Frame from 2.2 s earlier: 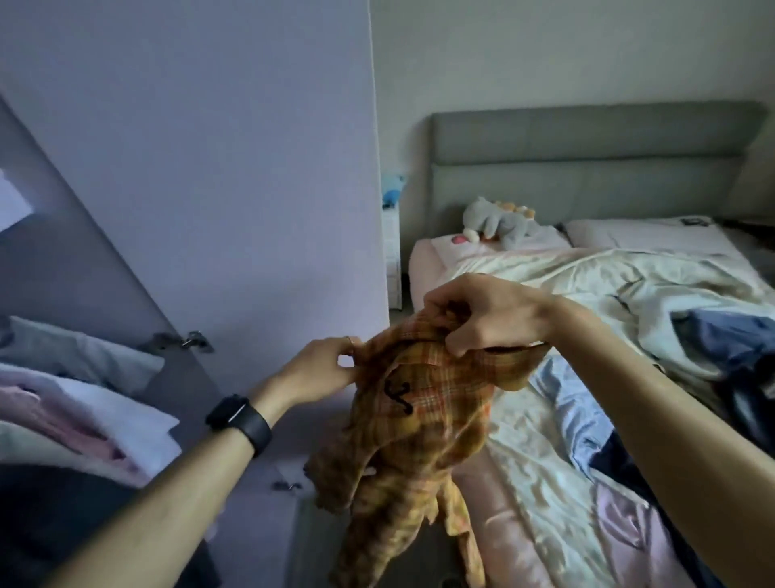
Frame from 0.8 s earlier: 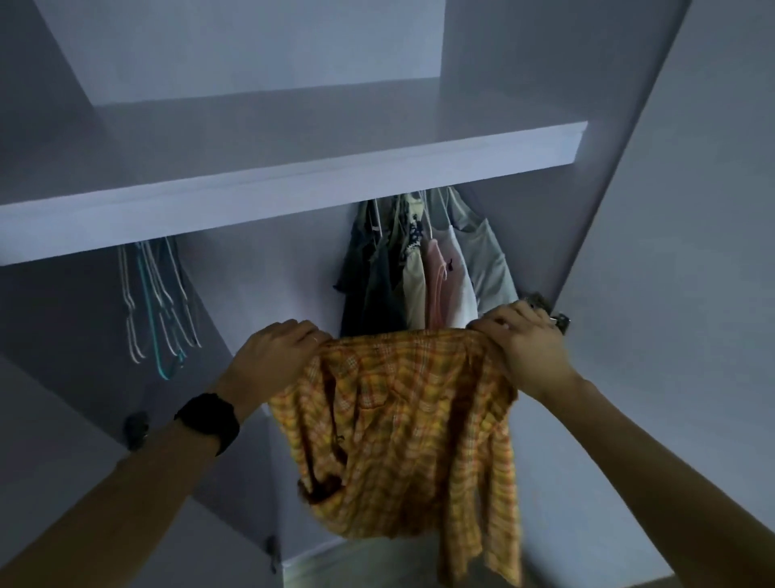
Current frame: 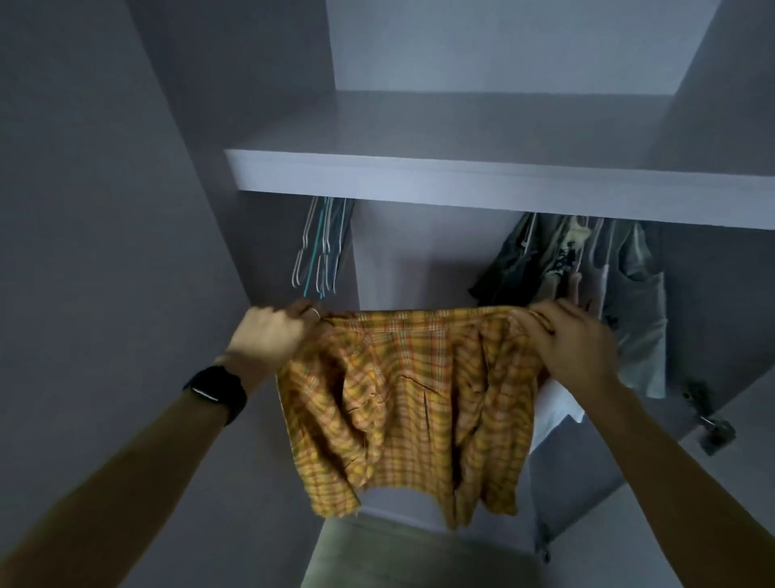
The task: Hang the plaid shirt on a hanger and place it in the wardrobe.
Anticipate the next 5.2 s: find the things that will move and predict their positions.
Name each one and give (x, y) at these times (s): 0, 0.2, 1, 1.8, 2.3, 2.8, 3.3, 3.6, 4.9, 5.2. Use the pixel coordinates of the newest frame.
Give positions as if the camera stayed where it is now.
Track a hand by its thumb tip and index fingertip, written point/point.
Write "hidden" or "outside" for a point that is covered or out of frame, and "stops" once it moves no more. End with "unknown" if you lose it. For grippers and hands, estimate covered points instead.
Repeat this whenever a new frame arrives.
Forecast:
orange plaid shirt: (412, 406) (407, 415) (400, 476) (280, 392) (278, 391) (320, 423) (403, 499) (425, 504) (400, 505) (400, 520)
white wire hanger: hidden hidden hidden (335, 238) (343, 229) (396, 316) (389, 415) (392, 386) (459, 370) (467, 401)
left hand: (317, 327)/(316, 314) (294, 340)/(292, 322) (370, 357)/(373, 340) (222, 306)/(226, 288) (223, 302)/(222, 284) (331, 336)/(327, 334) (376, 414)/(377, 415) (380, 408)/(392, 406) (404, 393)/(402, 387) (397, 402)/(412, 395)
right hand: (521, 311)/(529, 317) (508, 317)/(506, 314) (383, 345)/(373, 346) (326, 257)/(342, 277) (354, 242)/(358, 246) (423, 339)/(438, 369) (442, 462)/(458, 484) (457, 430)/(462, 454) (506, 331)/(473, 345) (438, 404)/(455, 390)

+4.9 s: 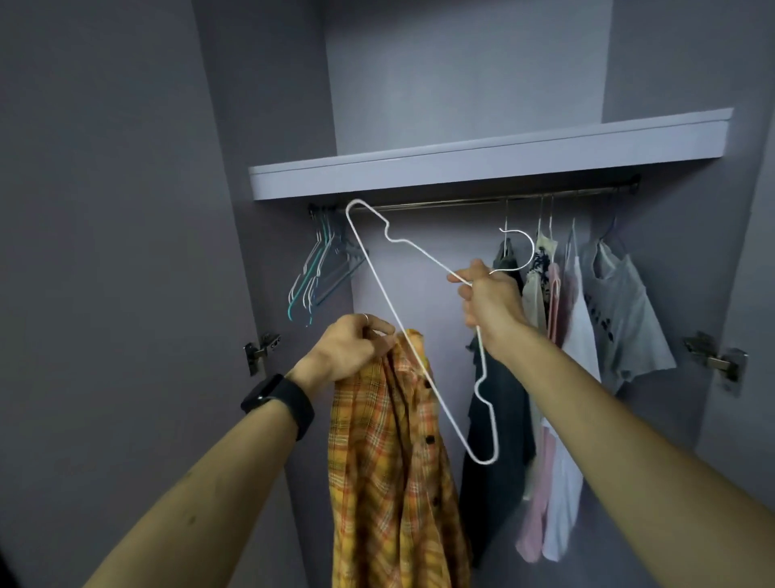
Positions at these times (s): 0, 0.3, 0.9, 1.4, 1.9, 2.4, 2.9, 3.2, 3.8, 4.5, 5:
orange plaid shirt: (390, 479) (388, 490) (401, 439) (376, 361) (413, 324) (405, 339) (381, 337) (346, 337) (387, 322) (385, 317) (374, 302)
white wire hanger: (442, 309) (456, 348) (432, 345) (452, 327) (454, 318) (447, 271) (429, 202) (346, 230) (368, 271) (373, 215) (384, 216)
left hand: (390, 338)/(389, 337) (383, 345)/(397, 334) (378, 333)/(376, 333) (366, 277)/(365, 284) (424, 253)/(423, 259) (416, 248)/(400, 236) (392, 186)/(391, 192) (307, 196)/(302, 201) (315, 256)/(327, 252) (344, 215)/(345, 211) (327, 144)/(311, 156)
right hand: (477, 259)/(450, 279) (425, 348)/(443, 343) (409, 341)/(418, 346) (466, 321)/(465, 323) (428, 292)/(435, 312) (426, 238)/(422, 246) (437, 352)/(454, 362) (458, 292)/(459, 294) (439, 156)/(438, 160) (442, 200)/(440, 202) (422, 229)/(415, 240)

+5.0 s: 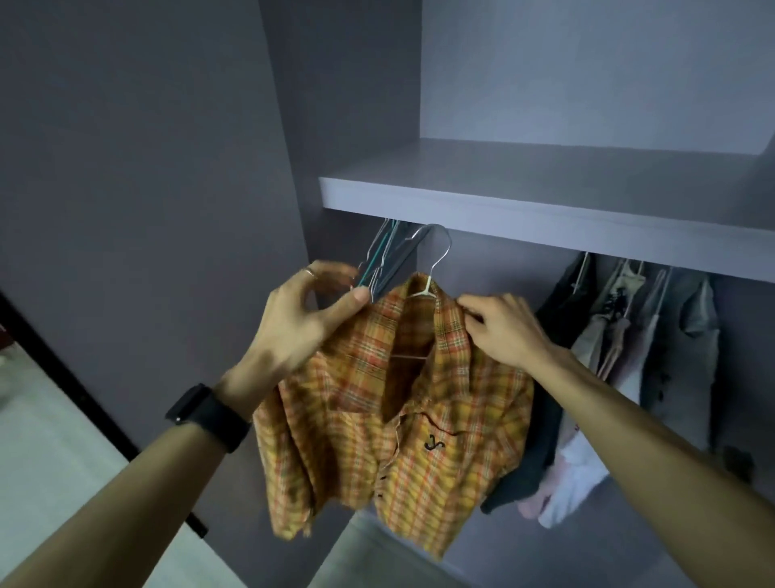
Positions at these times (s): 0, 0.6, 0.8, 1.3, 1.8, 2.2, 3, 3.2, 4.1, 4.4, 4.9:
orange plaid shirt: (394, 418) (411, 445) (430, 439) (441, 453) (440, 463) (444, 447) (462, 376) (482, 364) (491, 346) (496, 357) (503, 371)
white wire hanger: (421, 321) (399, 346) (416, 341) (425, 344) (434, 369) (463, 355) (519, 308) (542, 286) (552, 243) (549, 249) (549, 249)
left hand: (367, 291)/(357, 273) (415, 286)/(417, 289) (421, 294)/(418, 295) (426, 310)/(424, 309) (453, 317)/(450, 317) (432, 298)/(444, 292) (457, 217)/(455, 181) stops
right hand: (464, 312)/(456, 320) (447, 336)/(443, 340) (471, 315)/(466, 324) (473, 310)/(467, 317) (451, 359)/(454, 364) (474, 356)/(476, 363) (503, 317)/(512, 316) (525, 302)/(529, 302) (530, 260)/(547, 264) (534, 303)/(549, 304) (541, 316)/(543, 314)

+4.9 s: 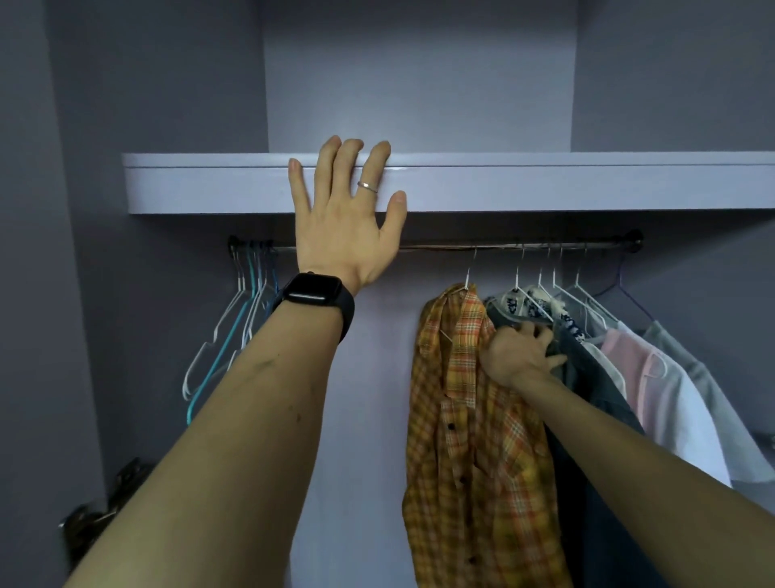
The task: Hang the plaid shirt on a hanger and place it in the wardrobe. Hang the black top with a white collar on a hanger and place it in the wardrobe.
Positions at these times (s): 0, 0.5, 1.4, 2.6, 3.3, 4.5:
orange plaid shirt: (478, 455) (518, 375) (516, 358) stops
left hand: (393, 193)/(379, 146) (483, 321)/(500, 259) unknown
right hand: (495, 354)/(493, 355) (618, 357)/(612, 337) unknown

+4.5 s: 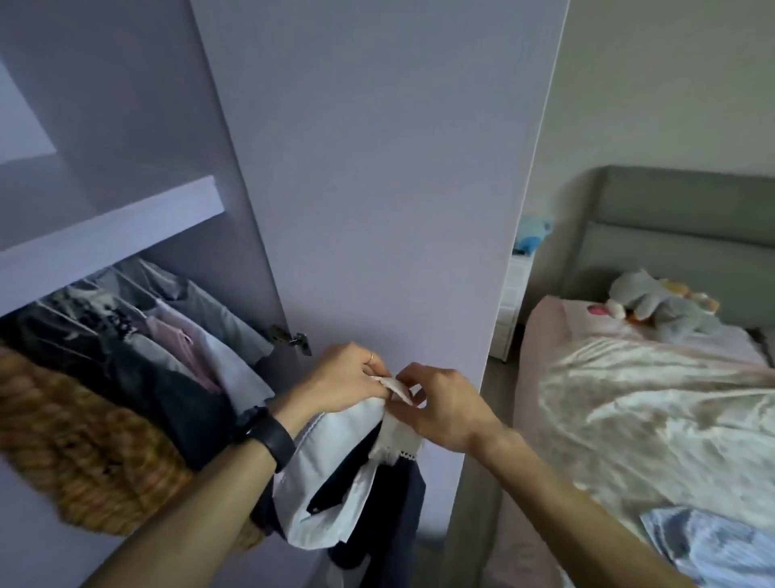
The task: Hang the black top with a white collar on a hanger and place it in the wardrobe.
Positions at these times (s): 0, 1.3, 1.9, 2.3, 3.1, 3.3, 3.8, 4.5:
black top with white collar: (357, 485) outside outside outside outside outside (118, 500) (123, 526)
left hand: (390, 394)/(388, 387) outside outside outside outside outside outside outside
right hand: (385, 400)/(395, 389) (200, 483)/(218, 480) (136, 461)/(120, 456) (125, 445)/(100, 473) (17, 525)/(29, 513) outside/(9, 472) (38, 409)/(69, 410) (153, 401)/(154, 399)

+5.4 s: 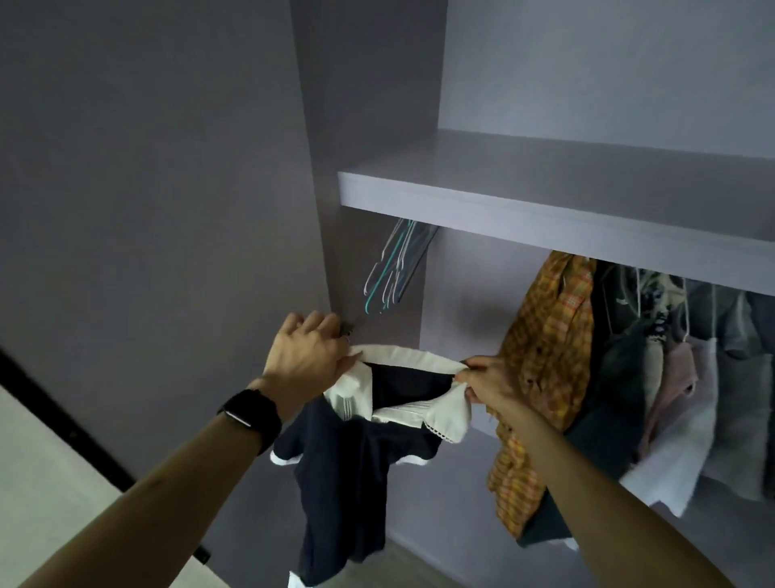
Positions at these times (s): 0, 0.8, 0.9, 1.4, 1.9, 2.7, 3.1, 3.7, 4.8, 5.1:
black top with white collar: (361, 443) (310, 372) (309, 376) (308, 387) (313, 377) (405, 462) (404, 454) (412, 452) (415, 412) (451, 383)
blue wire hanger: (418, 261) (402, 253) (398, 261) (409, 258) (455, 299) (428, 338) (432, 401) (432, 393) (466, 360) (486, 347)
left hand: (352, 360)/(332, 355) (300, 286)/(309, 253) (301, 291)/(311, 258) (295, 300)/(304, 270) (295, 295)/(295, 277) (414, 366)/(423, 354) (421, 395)/(445, 393) (415, 367)/(428, 364) (386, 293)/(398, 291) (391, 260)/(394, 260)
right hand: (461, 384)/(454, 377) (405, 271)/(412, 276) (402, 276)/(403, 281) (431, 268)/(429, 278) (490, 347)/(479, 357) (482, 423)/(500, 465) (488, 378)/(483, 392) (473, 379)/(454, 394) (522, 371)/(521, 399) (523, 324)/(524, 352)

